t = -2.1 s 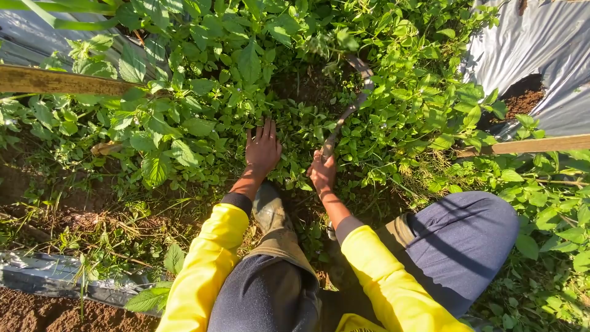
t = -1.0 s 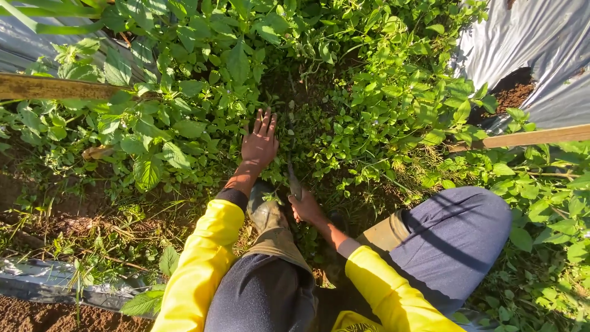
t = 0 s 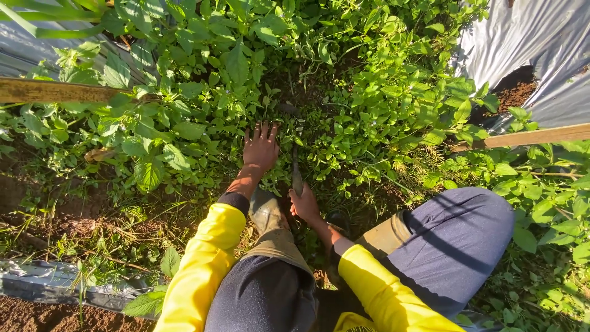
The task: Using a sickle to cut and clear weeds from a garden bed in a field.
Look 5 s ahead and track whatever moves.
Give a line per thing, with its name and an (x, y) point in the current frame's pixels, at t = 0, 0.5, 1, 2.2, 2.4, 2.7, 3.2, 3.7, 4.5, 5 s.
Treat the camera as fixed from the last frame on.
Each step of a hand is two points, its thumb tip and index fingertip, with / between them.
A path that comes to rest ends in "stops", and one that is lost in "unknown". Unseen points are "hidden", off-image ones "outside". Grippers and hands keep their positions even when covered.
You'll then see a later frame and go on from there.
sickle with wooden handle: (295, 148) (284, 166) (322, 130) (298, 138) (327, 124) (286, 164) (320, 134) (310, 141) (311, 144) (318, 142)
left hand: (275, 144)/(275, 126) (276, 144)/(275, 127) (275, 146)/(274, 130) (274, 144)/(269, 128) (274, 145)/(269, 128) (274, 144)/(271, 129) (274, 144)/(269, 128) (274, 146)/(271, 131) (285, 147)/(278, 137) (274, 116)/(272, 113)
right hand: (291, 190)/(294, 191) (283, 200)/(286, 202) (300, 172)/(299, 177) (292, 184)/(294, 185) (301, 162)/(308, 162) (285, 203)/(291, 205) (300, 177)/(301, 180) (300, 186)/(306, 183) (299, 186)/(301, 189) (306, 183)/(307, 183)

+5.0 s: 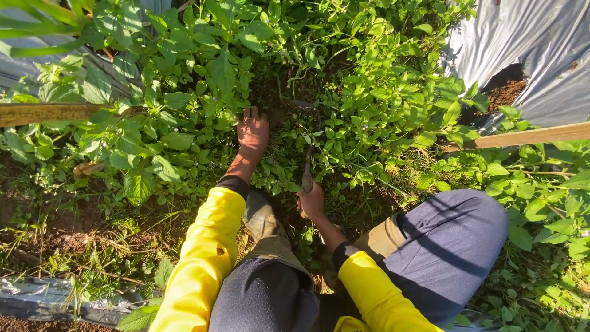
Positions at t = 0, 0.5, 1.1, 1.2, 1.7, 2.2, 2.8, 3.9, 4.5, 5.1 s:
sickle with wooden handle: (310, 147) (311, 145) (307, 147) (307, 147) (306, 149) (288, 166) (299, 153) (267, 200) (323, 135) (318, 144)
left hand: (264, 122)/(262, 119) (266, 126)/(262, 127) (270, 127)/(264, 123) (270, 126)/(263, 122) (267, 122)/(264, 122) (265, 122)/(265, 123) (253, 154)/(257, 146) (190, 187)/(179, 177) (354, 221)/(333, 222) (407, 281)/(402, 277)
right hand: (299, 189)/(300, 188) (299, 184)/(300, 187) (298, 190)/(299, 194) (299, 190)/(299, 194) (297, 189)/(298, 192) (284, 214)/(287, 210) (285, 194)/(289, 187) (292, 230)/(275, 203) (299, 176)/(298, 172) (309, 171)/(314, 168)

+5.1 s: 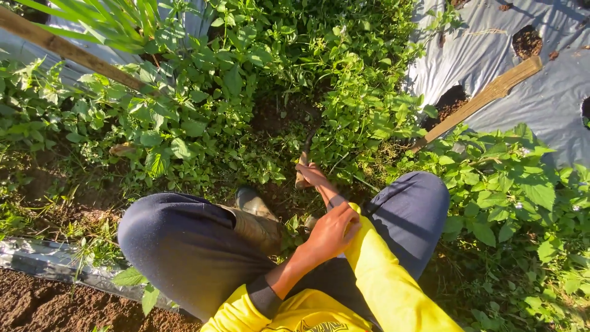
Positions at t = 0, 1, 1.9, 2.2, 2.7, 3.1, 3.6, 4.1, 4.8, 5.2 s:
sickle with wooden handle: (306, 148) (310, 141) (310, 148) (311, 147) (311, 148) (311, 148) (308, 146) (311, 139) (304, 114) (294, 101)
left hand: (358, 225)/(355, 223) (372, 282)/(357, 287) (352, 210)/(339, 207) (347, 213)/(338, 210) (349, 201)/(348, 197) (358, 210)/(362, 214) (351, 237)/(363, 229) (335, 246)/(339, 241) (331, 232)/(335, 221) (347, 223)/(357, 219)
right hand: (296, 168)/(303, 170) (306, 147)/(300, 155) (297, 141)/(301, 145) (323, 166)/(327, 167) (295, 161)/(303, 161) (294, 167)/(304, 168) (299, 154)/(297, 158) (304, 140)/(302, 146) (291, 130)/(288, 134) (284, 135)/(274, 135)

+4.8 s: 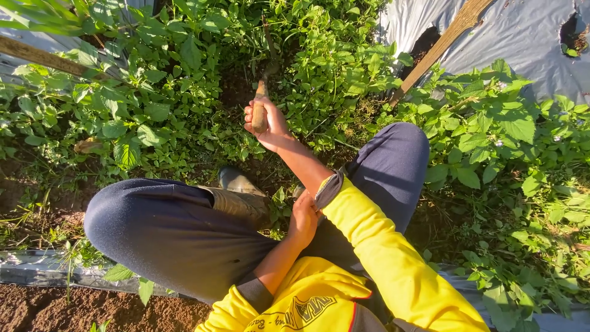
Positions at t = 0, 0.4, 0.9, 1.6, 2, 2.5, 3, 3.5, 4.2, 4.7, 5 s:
sickle with wooden handle: (265, 78) (245, 64) (243, 68) (223, 85) (246, 67) (280, 78) (290, 110) (288, 118) (288, 119) (289, 115) (287, 114)
left hand: (312, 199)/(316, 187) (325, 187)/(335, 181) (334, 192)/(344, 193) (347, 202)/(353, 209) (345, 194)/(358, 197) (291, 153)/(281, 143) (295, 115)/(290, 127) (298, 132)/(287, 135) (300, 134)/(291, 142) (293, 128)/(290, 140) (296, 127)/(285, 132)
right hand: (254, 98)/(251, 103) (241, 103)/(232, 105) (240, 118)/(231, 119) (227, 139)/(215, 140) (241, 110)/(232, 112) (271, 114)/(275, 114) (283, 126)/(285, 128) (273, 186)/(276, 185) (279, 177)/(280, 178) (272, 193)/(274, 186) (270, 189)/(271, 196)

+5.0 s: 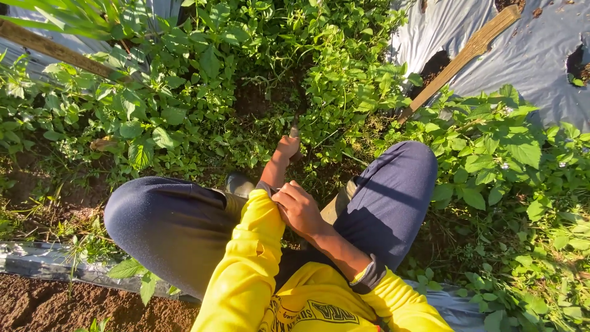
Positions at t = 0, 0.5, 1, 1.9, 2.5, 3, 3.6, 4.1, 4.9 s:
sickle with wooden handle: (295, 125) (297, 121) (299, 120) (302, 111) (299, 120) (299, 126) (302, 123) (303, 124) (296, 118)
left hand: (302, 138)/(291, 143) (299, 133)/(298, 138) (300, 132)/(299, 137) (301, 115)/(301, 119) (304, 136)/(291, 129) (291, 167)/(282, 161) (279, 175)/(283, 172) (294, 138)/(288, 135) (298, 139)/(290, 137)
right hand: (274, 196)/(274, 202) (288, 211)/(279, 198) (289, 209)/(292, 215) (292, 203)/(293, 213) (273, 182)/(276, 178) (275, 189)/(285, 187) (271, 189)/(269, 184) (254, 194)/(270, 201) (289, 219)/(284, 204)

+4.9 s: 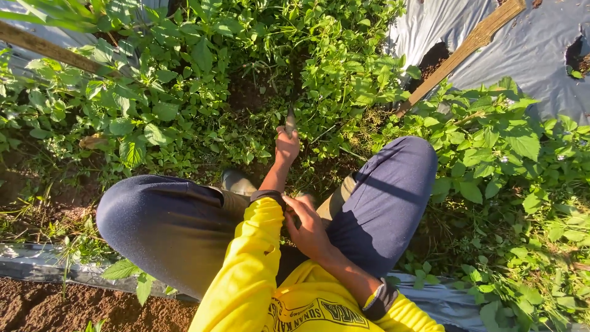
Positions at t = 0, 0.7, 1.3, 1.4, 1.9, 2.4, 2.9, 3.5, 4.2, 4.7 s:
sickle with wooden handle: (291, 109) (303, 74) (279, 118) (282, 121) (272, 121) (258, 114) (261, 116) (258, 130) (255, 137) (275, 116)
left hand: (294, 131)/(286, 129) (307, 120)/(303, 109) (144, 63)/(142, 45) (162, 80)/(163, 62) (222, 56)/(228, 58) (224, 80)/(224, 67) (204, 90)/(201, 94) (200, 88)/(198, 86) stops
right hand: (286, 214)/(281, 198) (302, 108)/(300, 110) (274, 147)/(276, 149) (277, 148)/(275, 150) (270, 156)/(271, 154) (246, 143)/(249, 152) (255, 147)/(257, 146) (253, 156)/(255, 155) (253, 166)/(253, 170) (265, 147)/(267, 152)

